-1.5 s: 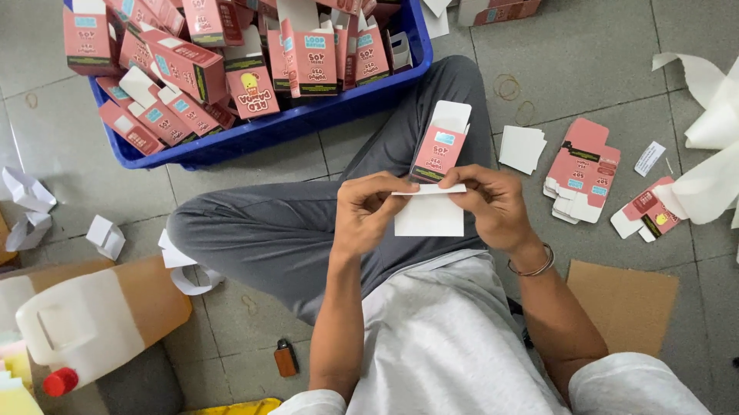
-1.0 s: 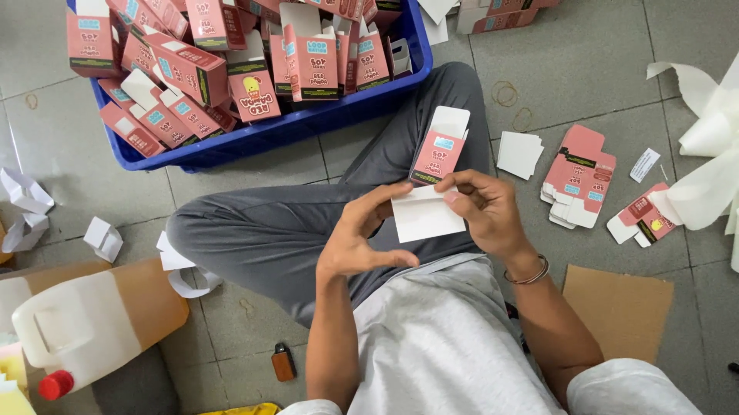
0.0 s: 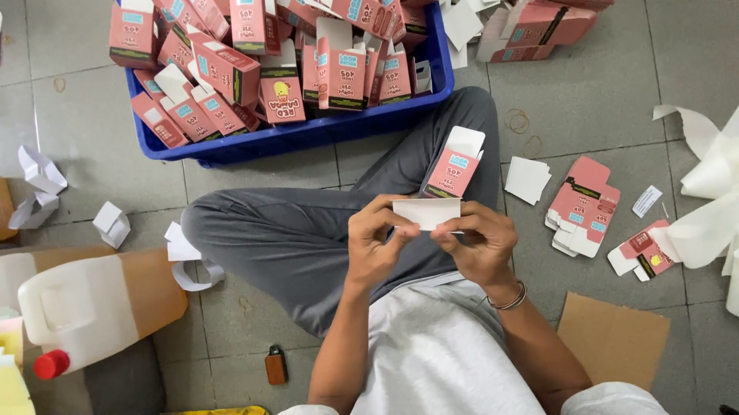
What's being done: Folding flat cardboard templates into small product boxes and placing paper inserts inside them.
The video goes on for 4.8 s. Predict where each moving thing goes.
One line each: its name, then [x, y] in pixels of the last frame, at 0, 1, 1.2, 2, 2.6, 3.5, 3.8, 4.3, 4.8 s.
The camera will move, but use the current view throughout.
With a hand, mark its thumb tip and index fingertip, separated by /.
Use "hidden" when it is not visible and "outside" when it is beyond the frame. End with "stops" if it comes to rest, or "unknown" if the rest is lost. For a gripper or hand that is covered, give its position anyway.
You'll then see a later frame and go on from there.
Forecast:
white paper insert: [426, 213] [393, 195] [397, 190] hidden hidden hidden hidden hidden hidden
pink printed cardboard box: [453, 167] [446, 181] [445, 185] [431, 205] [440, 220] [373, 146] hidden hidden hidden
left hand: [416, 226]/[420, 229] [396, 217]/[362, 179] [402, 213]/[382, 166] [424, 220]/[441, 195] [433, 251]/[449, 208] [374, 190]/[351, 151] [274, 23]/[263, 22] [362, 172]/[351, 149] [401, 218]/[394, 203]
right hand: [435, 235]/[441, 232] [439, 195]/[464, 174] [426, 213]/[452, 178] [415, 218]/[436, 191] [431, 222]/[448, 207] [439, 225]/[474, 165] [476, 207]/[511, 167] [547, 199]/[612, 203] [555, 208]/[610, 199]

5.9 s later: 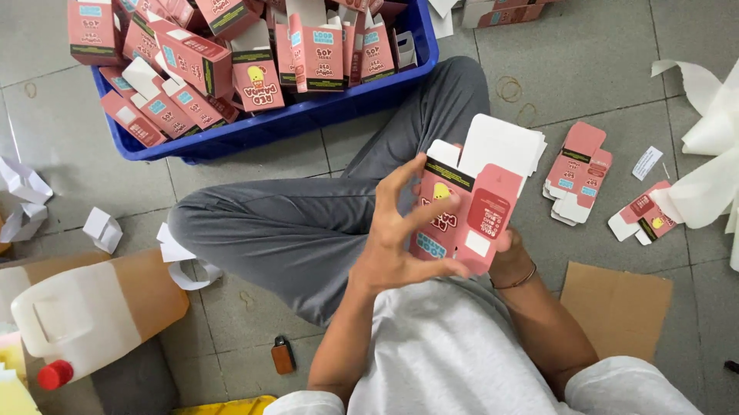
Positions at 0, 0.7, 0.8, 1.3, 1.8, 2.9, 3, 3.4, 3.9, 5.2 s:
pink printed cardboard box: [471, 203] [475, 203] [476, 203] [459, 230] [442, 220] [366, 226] [365, 232] [364, 263] [387, 320] [378, 327]
left hand: [470, 280]/[458, 200] [492, 286]/[486, 242] [494, 285]/[485, 241] [482, 286]/[452, 201] [452, 272]/[427, 228] [402, 217]/[356, 177] [406, 219]/[360, 178] [402, 235]/[369, 203] [376, 244]/[369, 224] [375, 231]/[370, 218]
right hand: [494, 244]/[472, 194] [493, 254]/[466, 186] [493, 259]/[465, 184] [496, 283]/[455, 178] [457, 259]/[457, 157] [407, 230]/[436, 156] [398, 230]/[420, 165] [398, 239]/[395, 201] [403, 265]/[398, 217] [392, 265]/[389, 215]

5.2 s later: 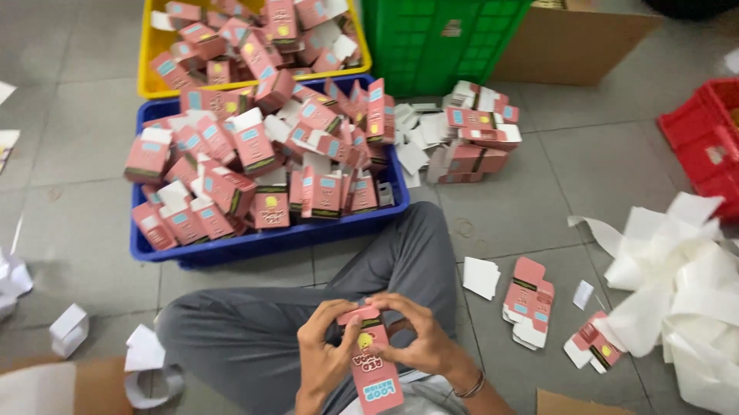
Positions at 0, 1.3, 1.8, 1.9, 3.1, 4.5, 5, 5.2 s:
pink printed cardboard box: [372, 360] [377, 344] [373, 349] [381, 350] [430, 263] stops
white paper insert: [480, 277] [480, 277] [480, 277] [480, 277] [480, 277] [480, 290] [405, 305] [396, 321]
left hand: [358, 322]/[355, 311] [364, 308]/[365, 292] [355, 318]/[355, 303] [354, 320]/[358, 302] [426, 274]/[410, 264] [441, 300]/[437, 269] [389, 299]/[383, 282] [377, 318]/[380, 291]
right hand: [371, 354]/[371, 306] [371, 320]/[378, 292] [373, 323]/[372, 300] [379, 318]/[374, 296] [499, 292]/[545, 296] [489, 280]/[487, 267] [418, 302]/[415, 285] [406, 313]/[400, 302]

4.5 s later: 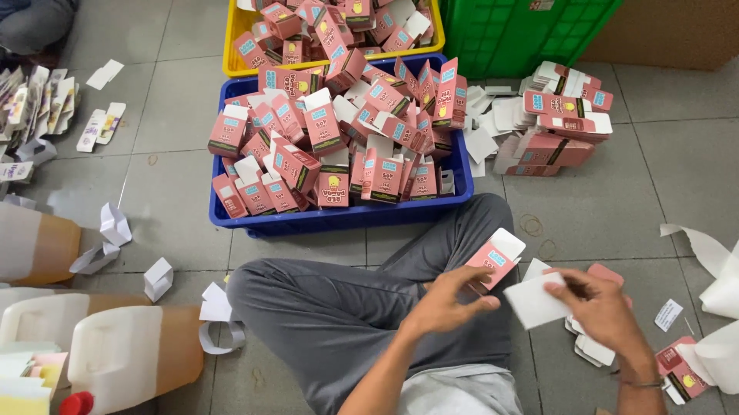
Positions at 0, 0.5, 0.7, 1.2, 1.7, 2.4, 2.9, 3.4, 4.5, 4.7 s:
white paper insert: [538, 300] [453, 305] [443, 320] [442, 325] [440, 324] [432, 325] [424, 309] [428, 293] [429, 298] [418, 296]
left hand: [495, 307]/[493, 273] [437, 298]/[433, 280] [423, 316]/[428, 289] [423, 317]/[427, 309] [425, 318]/[428, 314] [426, 322]/[429, 310] [416, 300]/[418, 292] [415, 346]/[412, 283] [423, 322]/[416, 288] [414, 318]/[405, 282]
right hand: [551, 290]/[550, 276] [467, 304]/[465, 286] [454, 315]/[448, 302] [455, 314]/[448, 306] [449, 318]/[443, 306] [440, 317]/[433, 310] [440, 333]/[435, 299] [443, 318]/[441, 302] [444, 312]/[464, 286] [489, 289]/[506, 274]

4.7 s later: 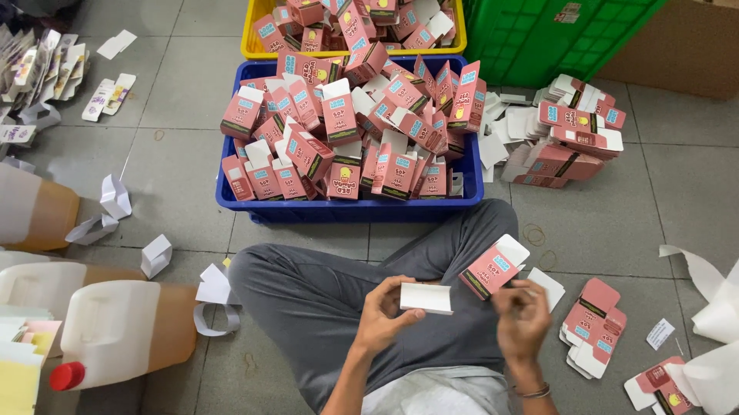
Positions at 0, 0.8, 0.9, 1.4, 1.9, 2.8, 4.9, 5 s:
pink printed cardboard box: [493, 267] [490, 263] [485, 258] [449, 270] [440, 277] [441, 272] [461, 268] [466, 266]
white paper insert: [425, 297] [414, 295] [414, 285] [450, 263] hidden hidden [465, 270] [470, 267]
left hand: [422, 319]/[416, 282] [416, 314]/[397, 275] [413, 307]/[390, 264] [434, 298]/[443, 257] [444, 321]/[451, 272] [452, 318]/[455, 280] outside [459, 401]/[442, 343]
right hand: [497, 296]/[515, 282] [466, 279]/[498, 260] [464, 281]/[496, 256] [432, 299]/[457, 261] [428, 312]/[447, 268] [433, 322]/[451, 269] [441, 298]/[467, 264] [447, 296]/[473, 262]

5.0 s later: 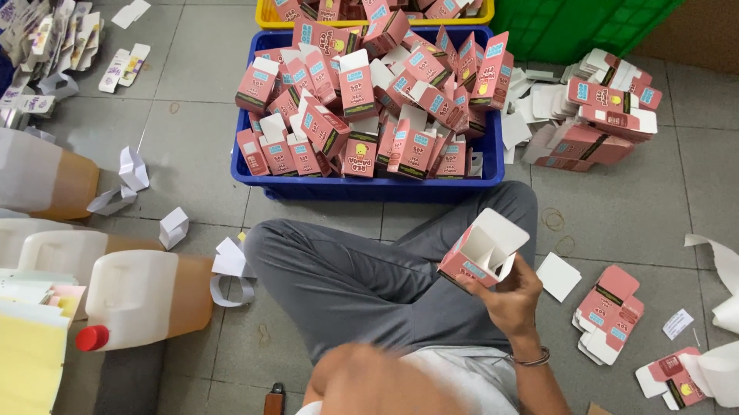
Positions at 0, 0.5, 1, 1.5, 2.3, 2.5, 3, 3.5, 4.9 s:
pink printed cardboard box: [482, 255] [498, 242] [486, 145] [477, 156] stops
white paper insert: [486, 256] [506, 234] hidden hidden hidden hidden hidden hidden hidden
pink printed cardboard box: [608, 312] [608, 312] [608, 312] [615, 316] [615, 319] [615, 319] [614, 320] [633, 312] [396, 307]
left hand: [472, 399]/[456, 339] [472, 269]/[472, 232] [474, 160]/[462, 149] [455, 216]/[459, 205] [448, 255]/[448, 254] [448, 262]/[449, 261] [448, 264]/[452, 261] [451, 276]/[451, 275] [435, 326]/[431, 251]
right hand: [460, 285]/[489, 251] [481, 273]/[521, 233] [587, 286]/[625, 285] [609, 327]/[645, 341] [594, 327]/[630, 341] [594, 327]/[636, 344] [582, 317]/[627, 337] [590, 331]/[630, 332] [414, 334]/[428, 256]

